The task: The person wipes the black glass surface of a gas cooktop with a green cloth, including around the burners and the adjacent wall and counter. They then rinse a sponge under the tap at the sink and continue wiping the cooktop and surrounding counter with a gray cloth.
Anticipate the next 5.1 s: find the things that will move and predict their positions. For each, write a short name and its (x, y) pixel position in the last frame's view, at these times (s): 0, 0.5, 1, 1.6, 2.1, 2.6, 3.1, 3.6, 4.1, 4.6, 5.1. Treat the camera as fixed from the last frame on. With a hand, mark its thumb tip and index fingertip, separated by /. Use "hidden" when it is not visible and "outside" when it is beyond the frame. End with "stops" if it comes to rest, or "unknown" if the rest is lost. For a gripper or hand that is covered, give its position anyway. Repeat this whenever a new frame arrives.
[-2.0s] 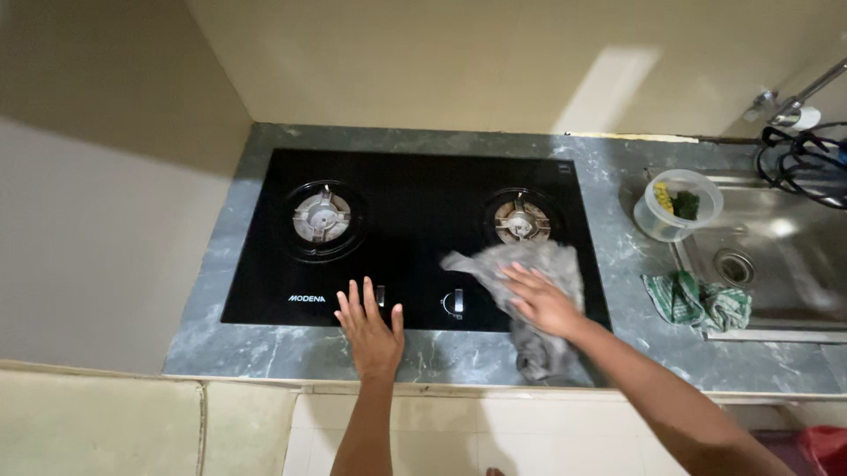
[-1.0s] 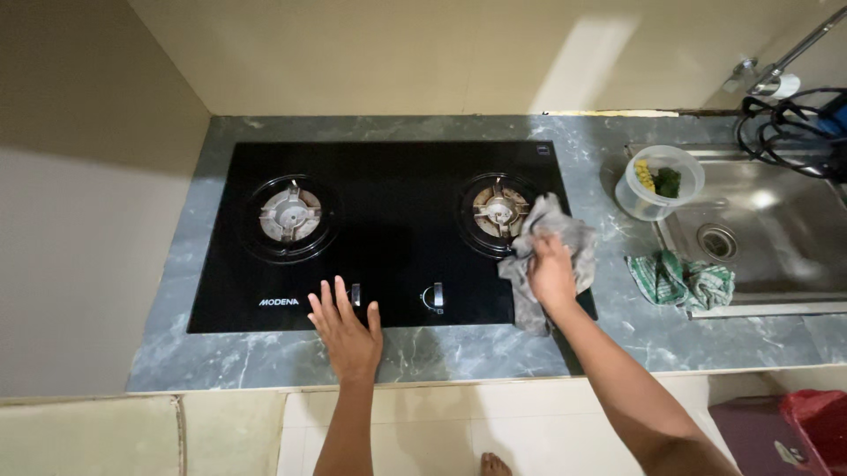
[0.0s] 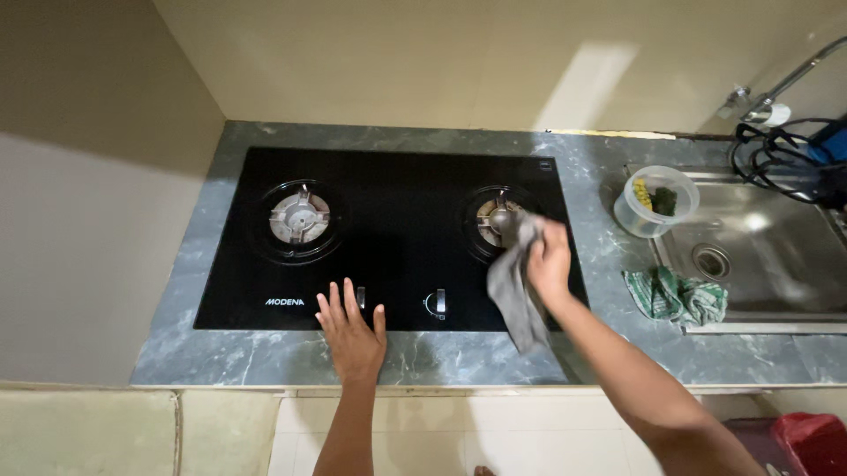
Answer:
gray cloth: (521, 271) (520, 261) (511, 257) (496, 253) (500, 257) (498, 251) (515, 263) (492, 263) (541, 280) (536, 286) (563, 220)
right hand: (535, 244)/(525, 226) (510, 228)/(505, 220) (485, 229)/(481, 219) (473, 252)/(466, 249) (487, 229)/(488, 220) (478, 259)/(474, 238) (486, 263)/(488, 247) (487, 252)/(491, 245) (516, 293)/(516, 266) (516, 293)/(512, 271) (546, 213)/(535, 201)

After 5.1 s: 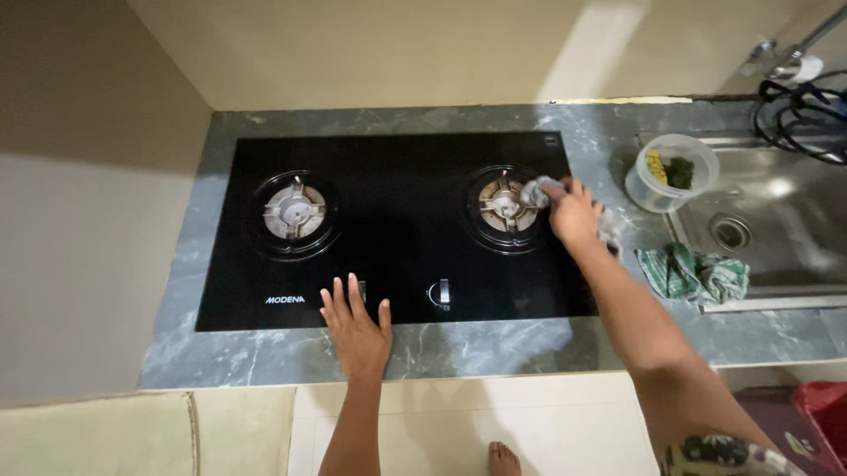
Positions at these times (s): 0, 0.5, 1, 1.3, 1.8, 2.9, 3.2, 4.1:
gray cloth: (572, 209) (578, 223) (579, 232) (539, 150) (379, 177) (461, 210) (465, 205) (465, 244)
left hand: (385, 300)/(351, 275) (388, 300)/(352, 276) (385, 300)/(349, 276) (385, 303)/(343, 277) (379, 301)/(334, 278) (369, 310)/(336, 280) (370, 312)/(336, 282) (378, 317)/(337, 282)
right hand: (554, 201)/(542, 189) (549, 233)/(555, 222) (558, 235)/(563, 209) (521, 145)/(534, 126) (357, 198)/(344, 177) (461, 182)/(474, 162) (458, 181)/(469, 171) (450, 254)/(437, 218)

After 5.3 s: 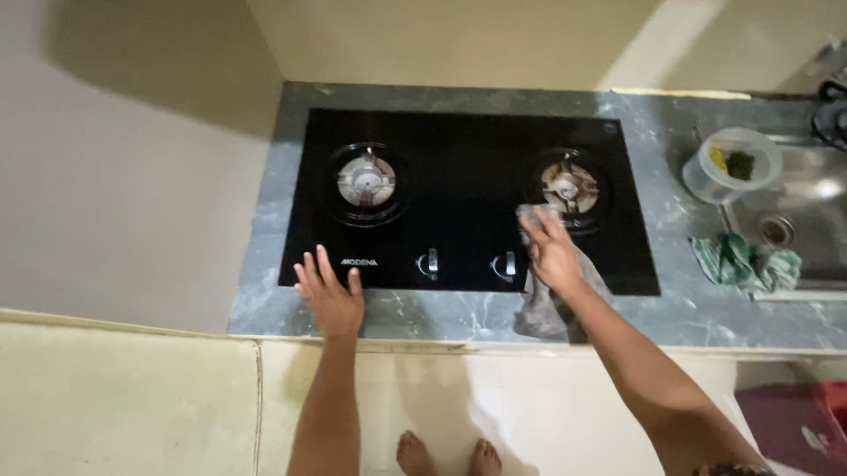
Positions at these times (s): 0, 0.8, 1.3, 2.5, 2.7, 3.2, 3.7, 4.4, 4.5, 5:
gray cloth: (553, 275) (473, 244) (611, 304) (430, 186) (415, 213) (313, 236) (285, 193) (386, 199) (381, 183) (380, 189)
left hand: (356, 268)/(319, 248) (367, 269)/(326, 245) (366, 271)/(325, 246) (354, 274)/(309, 249) (347, 276)/(299, 254) (243, 273)/(225, 250) (243, 275)/(203, 247) stops
right hand: (535, 244)/(521, 221) (450, 247)/(442, 220) (600, 283)/(591, 276) (390, 194)/(408, 163) (370, 231)/(393, 200) (283, 244)/(270, 217) (249, 190)/(257, 161) (393, 194)/(375, 185) (383, 178)/(367, 167) (379, 210)/(379, 201)

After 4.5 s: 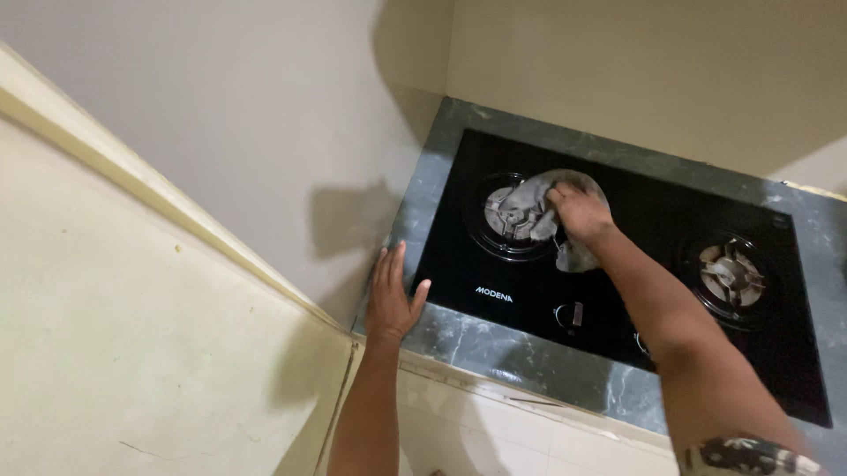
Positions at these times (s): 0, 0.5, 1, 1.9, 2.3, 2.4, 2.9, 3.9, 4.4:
gray cloth: (559, 214) (564, 222) (436, 220) (422, 325) (510, 392) (518, 343) (434, 319) outside (477, 354)
left hand: (428, 281)/(399, 243) (427, 280)/(399, 242) (414, 278)/(381, 241) (372, 313)/(371, 276) (388, 433)/(394, 392) (398, 456)/(401, 417) outside/(376, 464) (430, 456)/(434, 419) (371, 457)/(377, 419)
right hand: (564, 210)/(547, 195) (557, 243)/(555, 234) (420, 224)/(426, 198) (408, 369)/(404, 354) (528, 369)/(523, 350) (533, 331)/(555, 301) (405, 314)/(409, 279) outside/(826, 454) (457, 364)/(452, 334)

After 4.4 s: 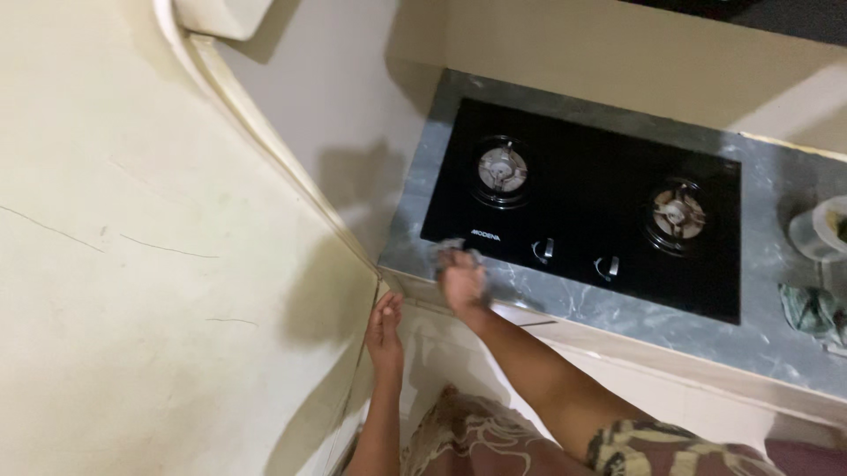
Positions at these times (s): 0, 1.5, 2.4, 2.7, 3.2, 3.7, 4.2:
gray cloth: (459, 267) (535, 282) (519, 308) (529, 234) (489, 255) (596, 272) (622, 303)
left hand: (387, 310)/(390, 295) (420, 303)/(424, 290) (441, 298)/(444, 284) (418, 297)/(422, 283) (401, 305)/(404, 291) (467, 294)/(469, 280) (502, 297)/(504, 283)
right hand: (445, 274)/(441, 254) (527, 304)/(524, 279) (515, 313)/(509, 300) (542, 224)/(540, 217) (472, 271)/(467, 253) (589, 279)/(582, 251) (620, 311)/(623, 289)

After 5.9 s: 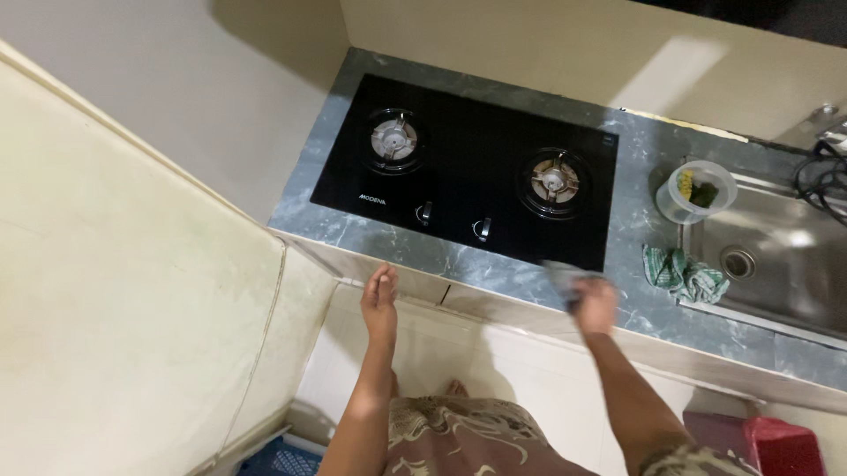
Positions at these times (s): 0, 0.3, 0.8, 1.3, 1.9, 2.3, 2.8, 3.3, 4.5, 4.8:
gray cloth: (572, 284) (574, 267) (501, 195) (449, 254) (503, 185) (470, 171) (329, 190) (288, 225) (395, 270) (463, 157)
left hand: (384, 278)/(386, 267) (402, 274)/(402, 263) (378, 302)/(377, 290) (377, 285)/(378, 276) (350, 273)/(352, 265) (301, 277)/(305, 268) (248, 292)/(256, 283) (262, 282)/(269, 272) (343, 245)/(345, 233) (355, 259)/(354, 245)
right hand: (573, 285)/(574, 279) (586, 263)/(586, 259) (507, 185)/(505, 174) (438, 246)/(431, 244) (502, 194)/(511, 173) (436, 176)/(439, 160) (310, 215)/(294, 184) (284, 237)/(274, 213) (406, 256)/(403, 233) (458, 175)/(451, 157)

